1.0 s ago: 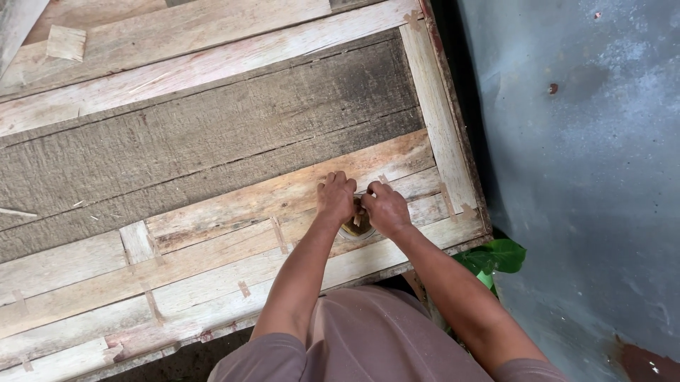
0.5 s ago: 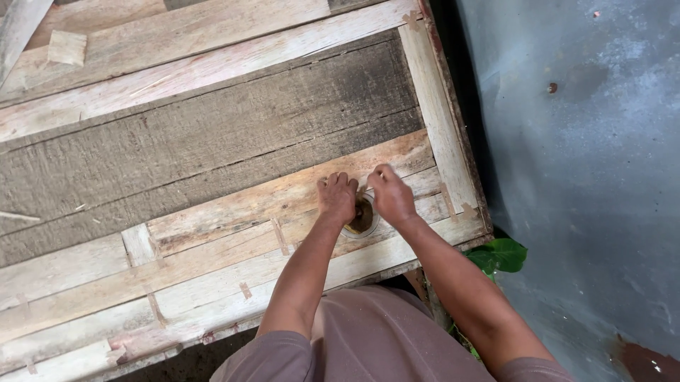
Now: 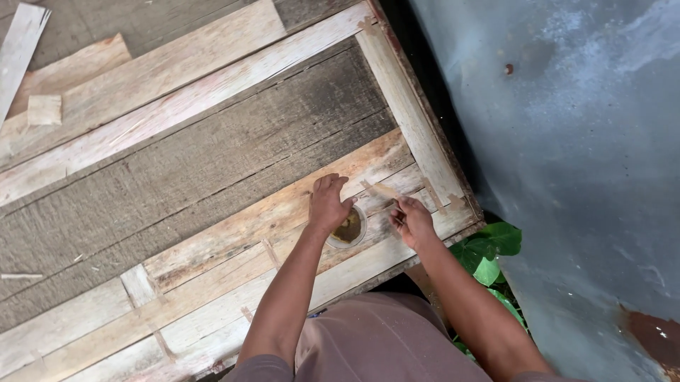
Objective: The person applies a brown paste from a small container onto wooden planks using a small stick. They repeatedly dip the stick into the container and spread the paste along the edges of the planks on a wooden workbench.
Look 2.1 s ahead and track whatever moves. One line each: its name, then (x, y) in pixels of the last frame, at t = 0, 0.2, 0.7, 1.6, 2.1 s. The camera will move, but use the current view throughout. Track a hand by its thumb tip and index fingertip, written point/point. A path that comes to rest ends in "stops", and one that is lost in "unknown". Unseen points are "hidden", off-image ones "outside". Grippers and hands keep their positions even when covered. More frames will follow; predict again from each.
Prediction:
thin tan stick-like strip: (388, 192) (405, 188) (414, 166) (417, 163) (422, 167)
left hand: (354, 199)/(346, 180) (371, 187)/(370, 174) (390, 175)/(398, 149) (402, 176)/(424, 157) (420, 182)/(422, 158)
right hand: (402, 200)/(401, 201) (415, 201)/(416, 200) (423, 179)/(423, 178) (425, 180)/(421, 179) (438, 191)/(432, 186)

